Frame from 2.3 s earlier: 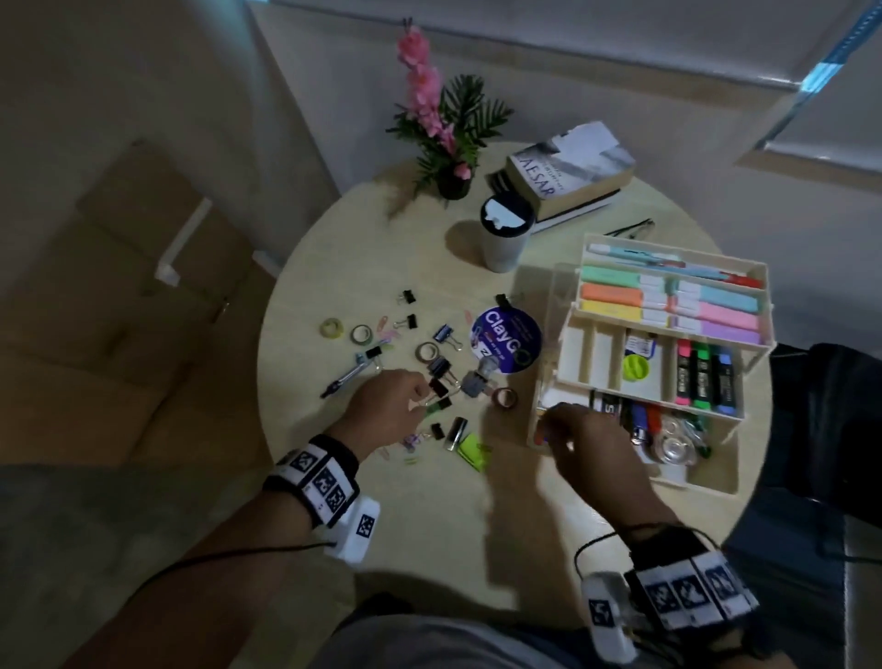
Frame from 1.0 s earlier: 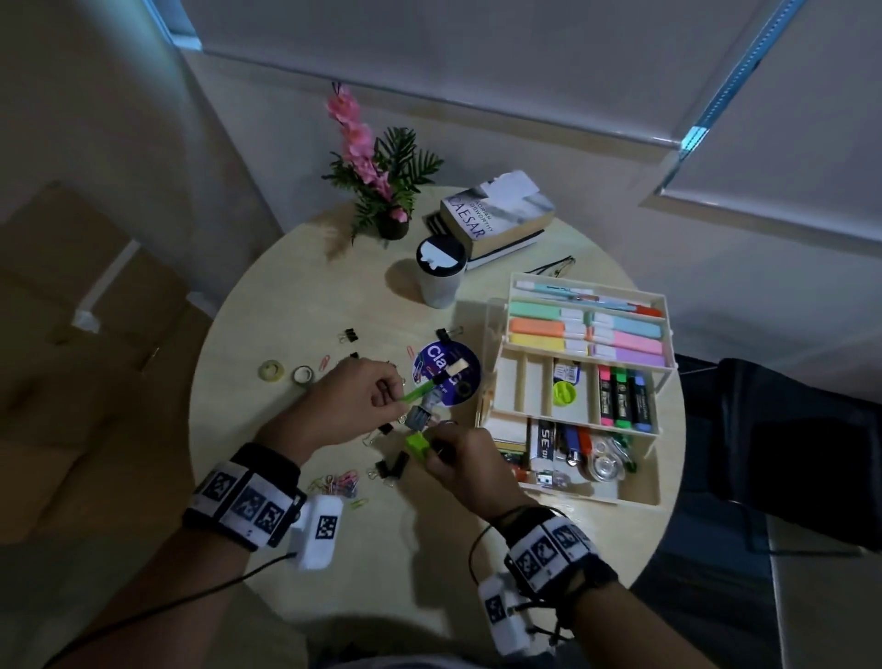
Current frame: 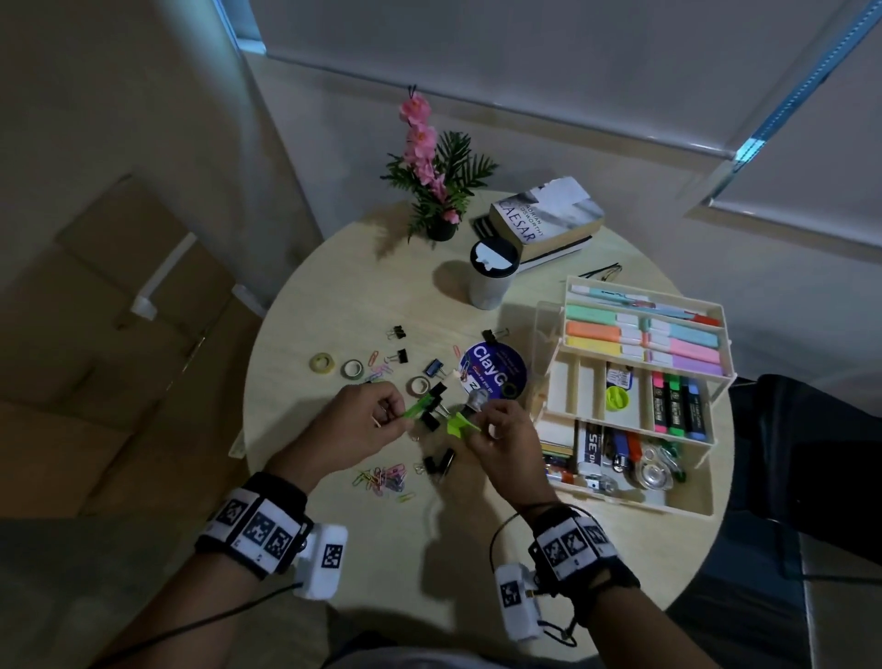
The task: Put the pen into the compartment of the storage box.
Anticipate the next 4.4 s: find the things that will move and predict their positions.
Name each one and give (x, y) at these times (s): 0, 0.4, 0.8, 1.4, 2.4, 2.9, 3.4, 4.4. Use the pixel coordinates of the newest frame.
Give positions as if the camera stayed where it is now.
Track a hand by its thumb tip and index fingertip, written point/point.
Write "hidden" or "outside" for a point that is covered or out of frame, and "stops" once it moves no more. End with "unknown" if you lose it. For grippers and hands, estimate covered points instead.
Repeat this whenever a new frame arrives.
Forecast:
green marker with black band: (425, 403) (515, 333) (629, 286) (613, 295) stops
lime green sticky notes: (458, 425) (557, 432) (560, 423) hidden (561, 423) stops
black and silver pen: hidden hidden hidden hidden (349, 399) (395, 368) (577, 339) (632, 332)
gray correction tape: (464, 417) (464, 417) (464, 417) (464, 417) (445, 399) (484, 415) (632, 473) (656, 472)
left hand: (408, 424)/(396, 422) (494, 354)/(485, 350) (606, 287)/(605, 281) (431, 306)/(439, 303) (334, 416)/(319, 420) (389, 375)/(391, 375) (571, 340)/(580, 337) (628, 331)/(637, 329)
right hand: (466, 431)/(469, 432) (575, 458)/(569, 440) (566, 468)/(563, 435) (517, 403)/(508, 386) (436, 387)/(432, 397) (490, 411)/(485, 400) (645, 478)/(632, 466) (686, 469)/(670, 459)

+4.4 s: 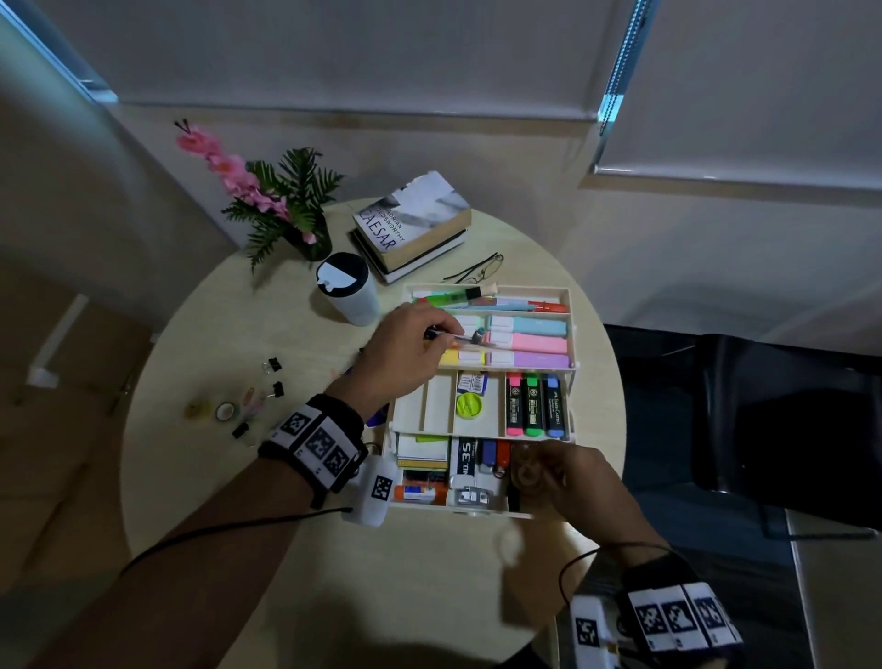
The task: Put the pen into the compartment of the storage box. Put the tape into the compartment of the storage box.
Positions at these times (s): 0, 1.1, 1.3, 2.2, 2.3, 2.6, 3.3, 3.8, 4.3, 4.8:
black and silver pen: (459, 337) (457, 305) stops
small clear and gray dispenser: hidden hidden (331, 425) (348, 443) (353, 444) (460, 433) (495, 407) (491, 397) stops
yellowish tape roll: (198, 410) (198, 410) (198, 410) hidden hidden hidden hidden hidden (403, 417) (402, 416)
white tape roll: (226, 411) (226, 411) (226, 411) (231, 418) (228, 419) (241, 400) hidden hidden (404, 414) (403, 414)
left hand: (449, 338)/(459, 334) (257, 457)/(267, 443) (246, 453)/(256, 438) (218, 429)/(221, 422) (216, 433)/(225, 424) (233, 420)/(238, 409) (397, 390)/(408, 392) (387, 416)/(394, 391) (390, 420)/(387, 411) (258, 458)/(265, 437)
right hand: (539, 473)/(526, 463) (325, 441)/(330, 403) (322, 458)/(334, 435) (351, 452)/(352, 447) (359, 452)/(358, 446) (463, 446)/(465, 434) (485, 422)/(490, 408) (426, 420)/(408, 381) (406, 472)/(393, 457) (328, 461)/(338, 436)

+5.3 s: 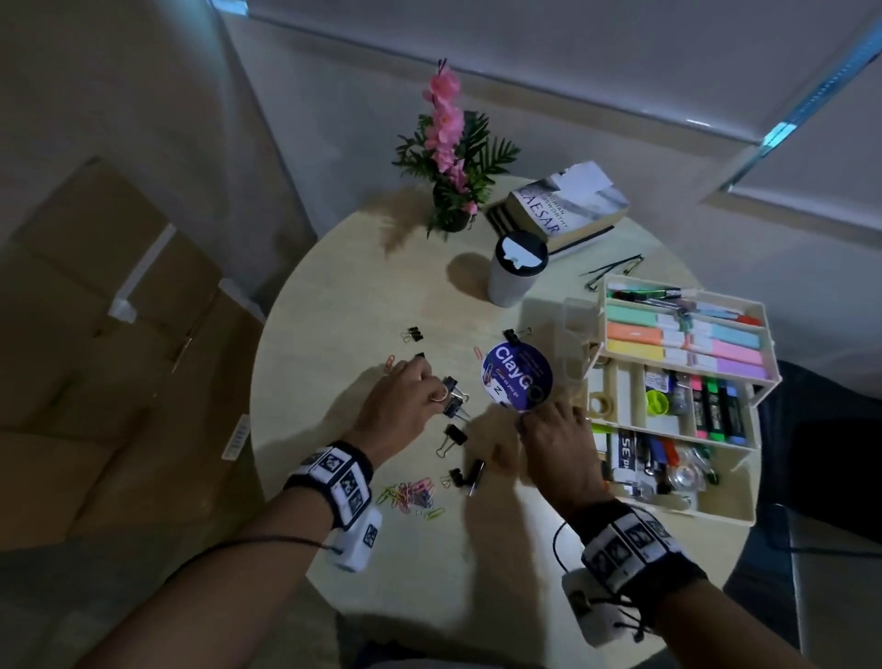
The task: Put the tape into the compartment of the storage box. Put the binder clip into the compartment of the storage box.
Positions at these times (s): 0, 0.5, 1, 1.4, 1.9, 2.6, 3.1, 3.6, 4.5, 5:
beige tape roll: (440, 393) (588, 393) (607, 403) stops
blue-black binder clip: (449, 385) (449, 385) (449, 385) (449, 385) (449, 385) (449, 385) (449, 385) (449, 385) (478, 405) (499, 419)
blue-black binder clip: (453, 407) (453, 407) (453, 407) (453, 407) (453, 407) (453, 407) (453, 407) (453, 407) (484, 418) (505, 426)
left hand: (440, 408)/(437, 400) (588, 406)/(586, 395) (602, 419)/(609, 403) (569, 429)/(569, 411) (343, 501)/(368, 490) (670, 426)/(671, 418) (670, 432)/(668, 425) (399, 415)/(420, 393) (389, 428)/(394, 417) (423, 338)/(402, 323)
right hand: (530, 443)/(529, 432) (615, 401)/(606, 380) (645, 410)/(620, 378) (635, 410)/(619, 377) (504, 467)/(492, 440) (684, 440)/(681, 429) (687, 451)/(689, 414) (487, 437)/(481, 401) (459, 432)/(462, 422) (504, 416)/(497, 409)

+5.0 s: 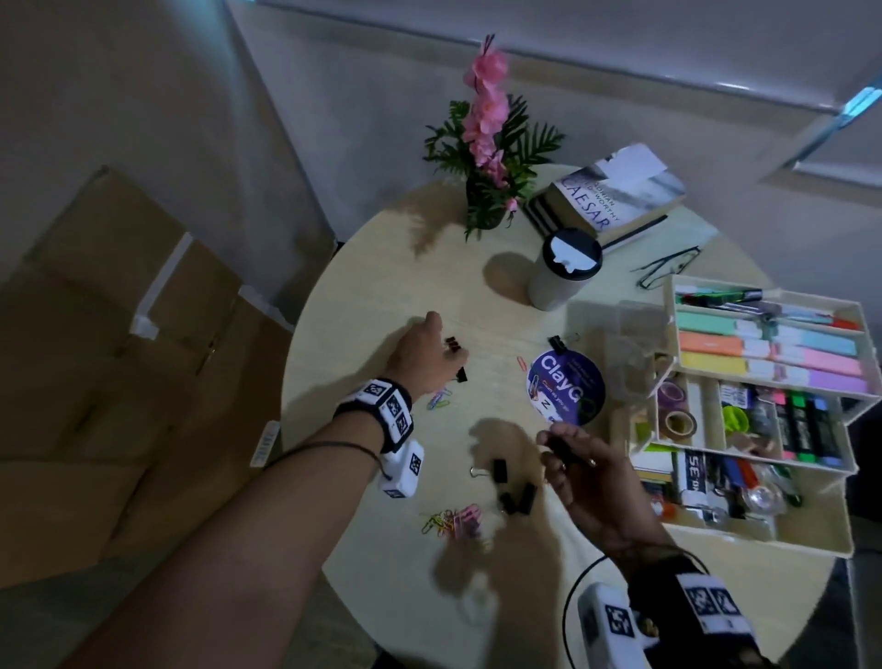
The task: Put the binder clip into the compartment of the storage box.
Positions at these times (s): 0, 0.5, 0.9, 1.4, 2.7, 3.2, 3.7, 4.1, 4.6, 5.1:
blue-black binder clip: (558, 446) (645, 502) hidden hidden hidden hidden hidden hidden hidden hidden
blue-black binder clip: (566, 454) (658, 512) hidden hidden hidden hidden hidden hidden hidden hidden
large black binder clip: (499, 470) (499, 470) (499, 470) (499, 470) (499, 470) (503, 472) (784, 517) (813, 529) hidden hidden
black binder clip: (557, 343) (557, 343) (557, 343) (557, 343) hidden (643, 500) (796, 535) hidden hidden hidden
left hand: (463, 350)/(438, 334) (483, 342)/(471, 356) (721, 462)/(710, 479) (811, 534)/(815, 522) (482, 401)/(484, 398) (511, 483)/(517, 460) (782, 523)/(795, 518) (807, 536)/(821, 512) (667, 500)/(683, 495) (513, 528)/(519, 495)
right hand: (564, 442)/(557, 435) (628, 505)/(625, 493) (812, 537)/(798, 516) (835, 542)/(818, 540) (561, 406)/(563, 383) (672, 499)/(672, 500) (838, 553)/(849, 552) (742, 668)/(707, 620) (844, 558)/(862, 542) (595, 542)/(564, 513)

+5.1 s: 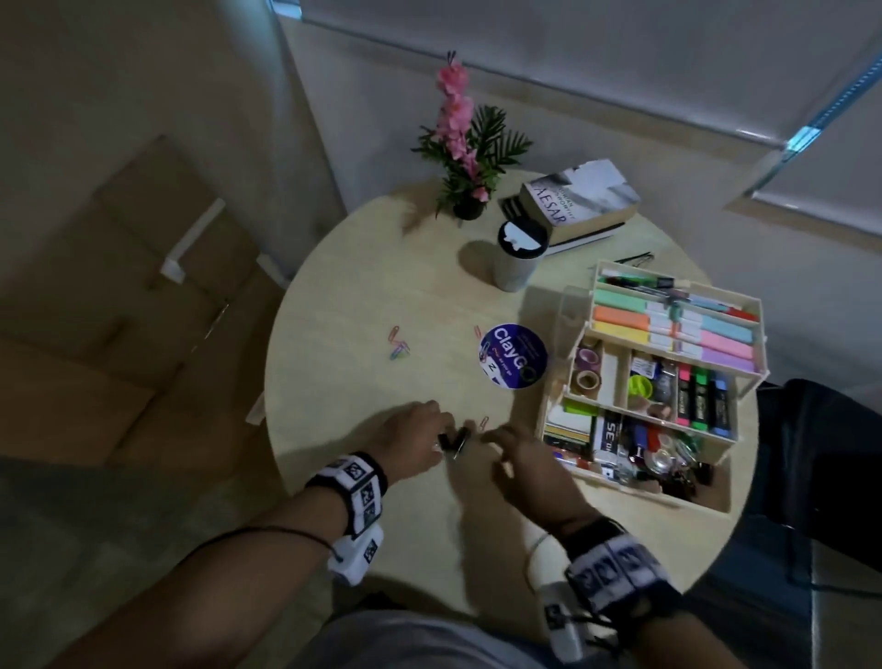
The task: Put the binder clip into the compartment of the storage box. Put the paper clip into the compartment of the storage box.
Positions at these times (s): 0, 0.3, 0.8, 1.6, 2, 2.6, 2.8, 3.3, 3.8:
small black binder clip: (445, 441) (482, 433) (554, 417) hidden hidden hidden hidden hidden hidden
small bunch of pastel paper clips: (398, 346) (398, 346) (398, 346) (398, 346) (398, 346) (414, 361) (419, 366) (434, 381) hidden
left hand: (439, 454)/(450, 431) (443, 446)/(446, 437) (565, 422)/(568, 418) (597, 470)/(608, 464) (391, 472)/(403, 437) (408, 375)/(407, 332) (397, 363)/(396, 356) (428, 385)/(428, 381) (622, 439)/(626, 438)
right hand: (503, 469)/(481, 443) (452, 465)/(444, 447) (573, 455)/(568, 455) (604, 530)/(586, 537) (471, 461)/(483, 458) (424, 448)/(422, 415) (440, 451)/(429, 423) (575, 419)/(574, 414) (672, 440)/(674, 434)

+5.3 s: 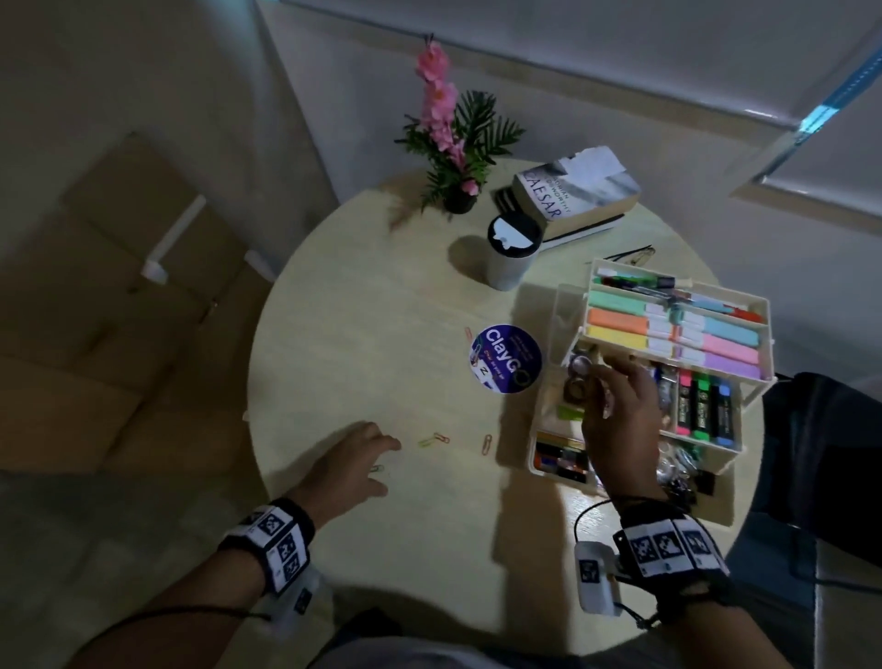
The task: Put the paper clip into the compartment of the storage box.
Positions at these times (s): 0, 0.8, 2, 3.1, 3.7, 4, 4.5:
left hand: (386, 492)/(396, 450) (404, 457)/(403, 457) (427, 447)/(446, 402) (398, 449)/(409, 451) (606, 384)/(611, 378) (590, 383)/(602, 373) (399, 469)/(417, 416)
right hand: (598, 390)/(593, 369) (441, 455)/(434, 433) (447, 434)/(472, 408) (459, 431)/(445, 425) (604, 398)/(594, 390) (640, 417)/(637, 383) (424, 468)/(421, 439)

